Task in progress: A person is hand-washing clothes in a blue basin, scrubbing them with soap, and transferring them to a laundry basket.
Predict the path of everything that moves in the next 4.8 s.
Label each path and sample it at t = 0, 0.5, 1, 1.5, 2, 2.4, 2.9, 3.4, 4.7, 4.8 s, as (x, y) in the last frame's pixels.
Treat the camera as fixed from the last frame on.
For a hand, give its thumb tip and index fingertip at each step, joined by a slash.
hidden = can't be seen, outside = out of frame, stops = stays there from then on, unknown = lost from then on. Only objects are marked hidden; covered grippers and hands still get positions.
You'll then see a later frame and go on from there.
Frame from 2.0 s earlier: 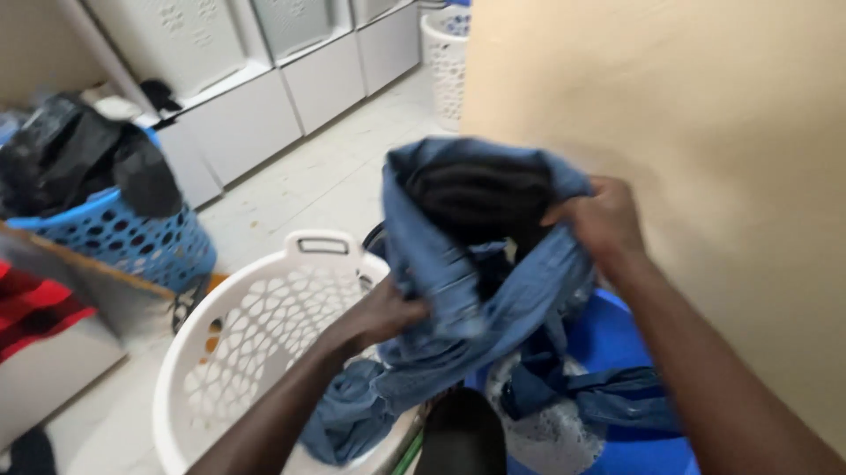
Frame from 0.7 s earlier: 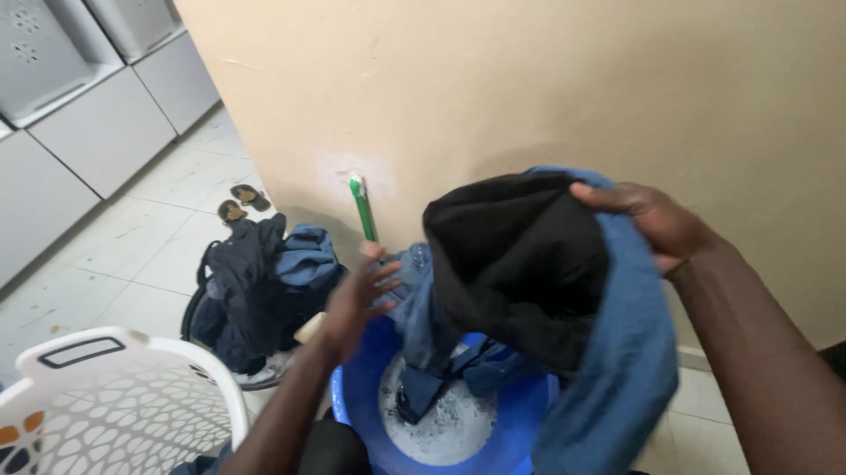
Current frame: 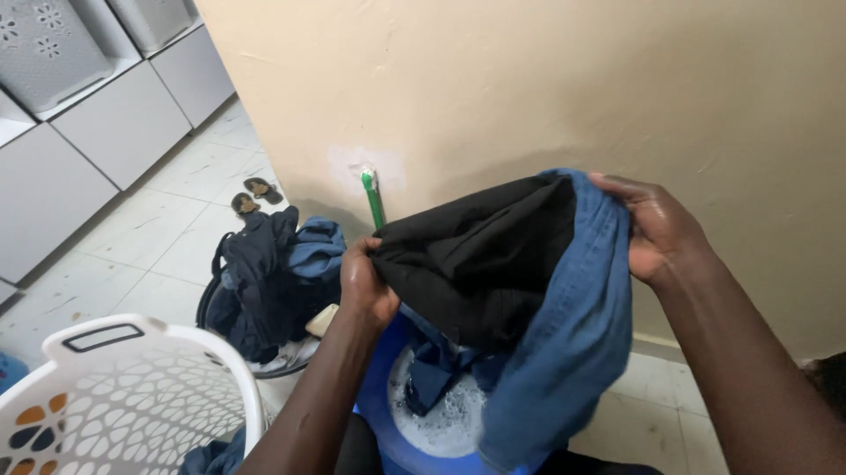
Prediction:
ripped blue jeans: (568, 323) (601, 281) (540, 323) (534, 322) (528, 319) stops
black trousers: (478, 261) (453, 278) (436, 321) (426, 324) (454, 285) (446, 298) (461, 387) (471, 398) (449, 403) (441, 397)
left hand: (382, 246)/(392, 235) (357, 262)/(365, 258) (384, 300)/(391, 301) (362, 284)/(373, 283) (422, 226)/(436, 220) (414, 263)/(433, 248) (425, 315)/(474, 295) (444, 298)/(453, 316) (425, 331)/(428, 315) (423, 330)/(424, 310)
right hand: (591, 184)/(577, 185) (693, 177)/(672, 164) (545, 253)/(549, 248) (539, 277)/(559, 280) (515, 268)/(509, 296) (547, 248)/(561, 234) (518, 300)/(502, 327) (466, 401)/(451, 345) outside outside/(518, 436)

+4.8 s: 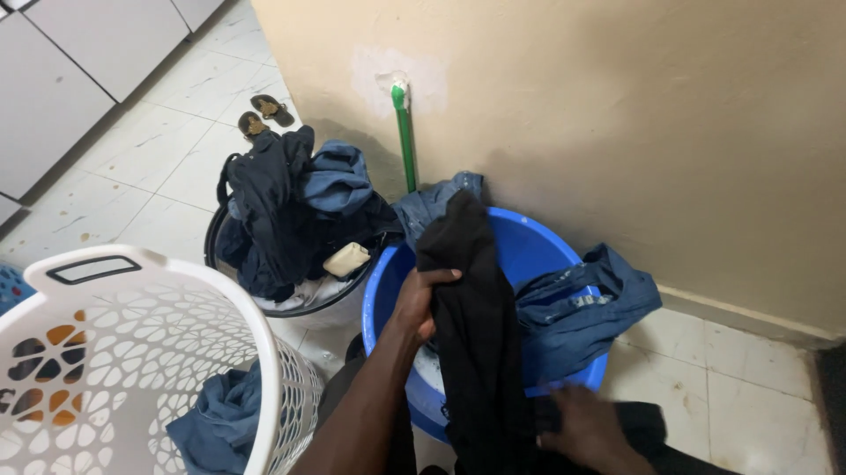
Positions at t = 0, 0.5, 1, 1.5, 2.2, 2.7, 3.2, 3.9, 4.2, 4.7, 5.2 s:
black trousers: (476, 350) (465, 348) (470, 352) (478, 339) (467, 350) (467, 349) (462, 349) (480, 334) (482, 327) (480, 345) (478, 374)
left hand: (459, 276)/(460, 252) (446, 275)/(448, 253) (431, 269)/(429, 262) (499, 264)/(476, 257) (479, 277)/(473, 249) (478, 264)/(465, 246) (489, 251)/(478, 249) (478, 244)/(466, 238) (473, 241)/(467, 229) (471, 267)/(476, 256) (479, 301)/(464, 284)
right hand: (542, 435)/(545, 387) (513, 389)/(516, 360) (522, 299)/(524, 284) (511, 286)/(516, 242) (510, 276)/(511, 277) (518, 268)/(530, 262) (499, 286)/(495, 272) (541, 258)/(548, 251) (547, 249)/(548, 233) (519, 287)/(515, 271) (493, 310)/(500, 313)

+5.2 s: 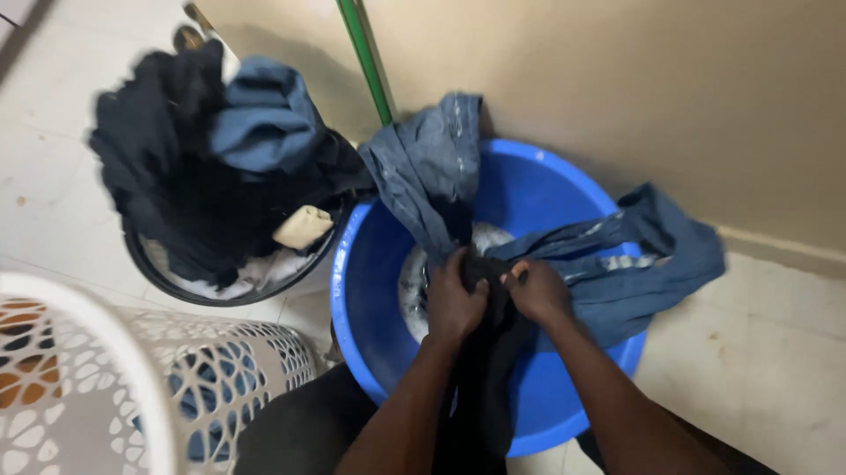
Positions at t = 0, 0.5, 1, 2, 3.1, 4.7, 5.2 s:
black trousers: (486, 363) (470, 377) (472, 353) (495, 335) (472, 364) (488, 346) (508, 301)
left hand: (486, 278)/(466, 253) (476, 321)/(465, 297) (480, 299)/(473, 278) (523, 232)/(507, 230) (480, 246)/(490, 259) (485, 230)/(487, 253) (540, 209)/(523, 246)
right hand: (505, 278)/(513, 281) (486, 304)/(491, 302) (491, 303)/(497, 288) (514, 223)/(511, 224) (486, 221)/(480, 249) (518, 179)/(531, 209) (552, 146)/(554, 195)

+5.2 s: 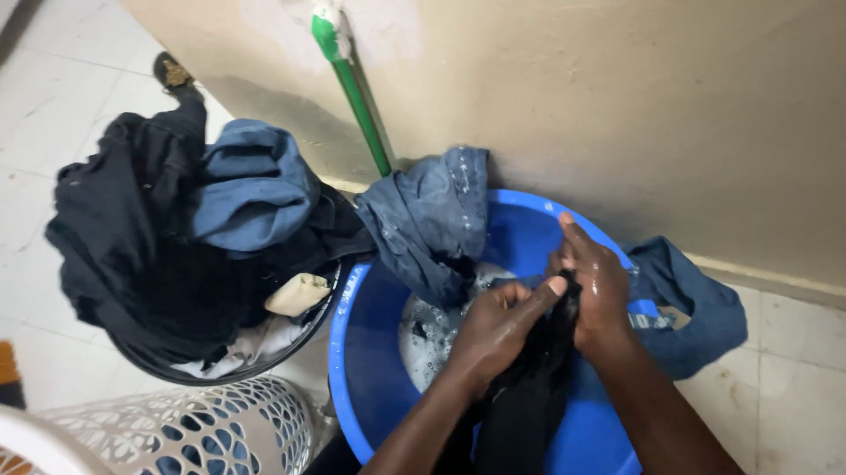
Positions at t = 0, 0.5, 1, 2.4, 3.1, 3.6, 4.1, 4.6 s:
black trousers: (526, 389) (511, 380) (512, 382) (492, 382) (489, 387) (494, 393) (477, 391) (482, 394)
left hand: (559, 290)/(540, 326) (515, 269)/(518, 283) (536, 278)/(540, 282) (495, 265)/(504, 267) (515, 270)/(506, 270) (509, 266)/(514, 268) (490, 259)/(499, 262) (477, 257)/(486, 263)
right hand: (567, 216)/(571, 269) (521, 279)/(532, 263) (533, 274)/(532, 255) (524, 301)/(542, 291) (523, 297)/(535, 276) (529, 301)/(533, 274) (519, 305)/(498, 275) (529, 308)/(532, 294)

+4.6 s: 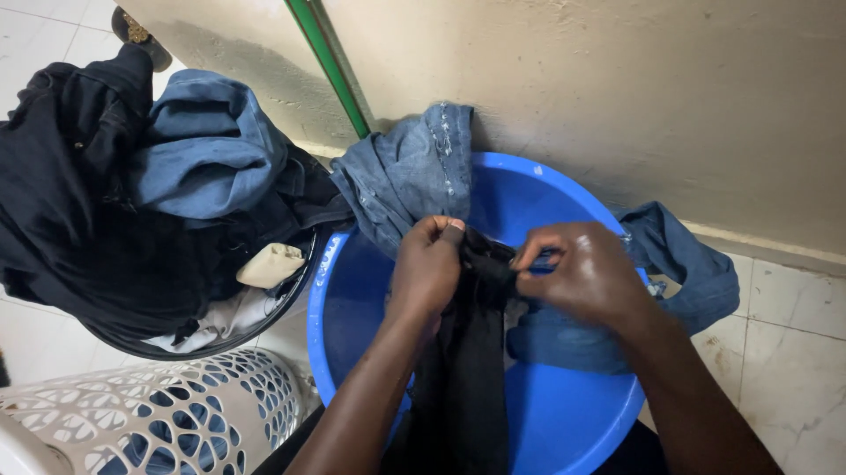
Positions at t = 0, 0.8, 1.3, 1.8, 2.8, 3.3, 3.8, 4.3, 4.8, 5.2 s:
black trousers: (463, 369) (481, 408) (489, 419) (440, 393) (446, 382) (467, 403) (463, 412) (473, 403) (513, 412) (499, 388)
cream soap bar: (270, 265) (270, 265) (270, 265) (270, 265) (375, 237) (492, 323) (484, 326) (484, 289) (568, 311) (530, 262)
left hand: (458, 227)/(468, 233) (491, 246)/(511, 268) (496, 284)/(495, 298) (425, 231)/(427, 247) (452, 226)/(460, 245) (454, 349)/(436, 335) (475, 343)/(463, 332) (470, 276)/(473, 298) (509, 292)/(517, 297) (498, 248)/(524, 256)
right hand: (513, 280)/(517, 265) (531, 204)/(524, 214) (521, 216)/(517, 278) (371, 238)/(370, 222) (347, 287)/(351, 228) (462, 331)/(496, 314) (481, 328)/(502, 324) (463, 284)/(478, 281) (527, 280)/(555, 252) (482, 312)/(506, 279)

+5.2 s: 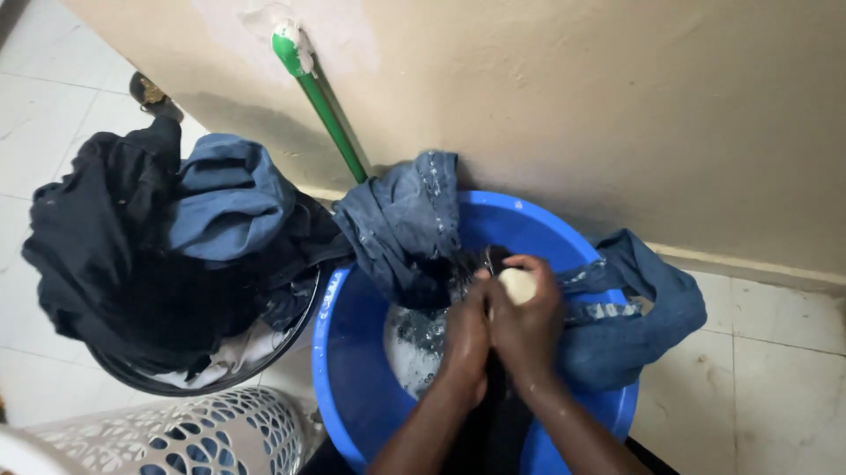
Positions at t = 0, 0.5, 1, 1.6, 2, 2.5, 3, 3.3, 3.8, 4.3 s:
black trousers: (496, 402) (467, 408) (490, 389) (481, 415) (474, 398) (446, 404) (439, 420) (447, 399) (463, 378) (470, 366)
cream soap bar: (517, 286) (492, 318) (494, 304) (496, 288) (510, 271) (418, 266) (282, 305) (274, 307) stops
left hand: (488, 275)/(512, 281) (444, 297)/(458, 276) (451, 263)/(460, 280) (471, 286)/(476, 277) (481, 264)/(482, 271) (474, 323)/(452, 313) (451, 315)/(436, 307) (468, 285)/(467, 292) (455, 235)/(461, 265) (453, 236)/(454, 247)
right hand: (476, 333)/(497, 302) (473, 331)/(487, 292) (487, 287)/(492, 288) (464, 279)/(484, 264) (473, 260)/(490, 252) (387, 284)/(394, 254) (319, 298)/(302, 280) (457, 264)/(457, 251) (463, 311)/(463, 257) (480, 303)/(480, 272)

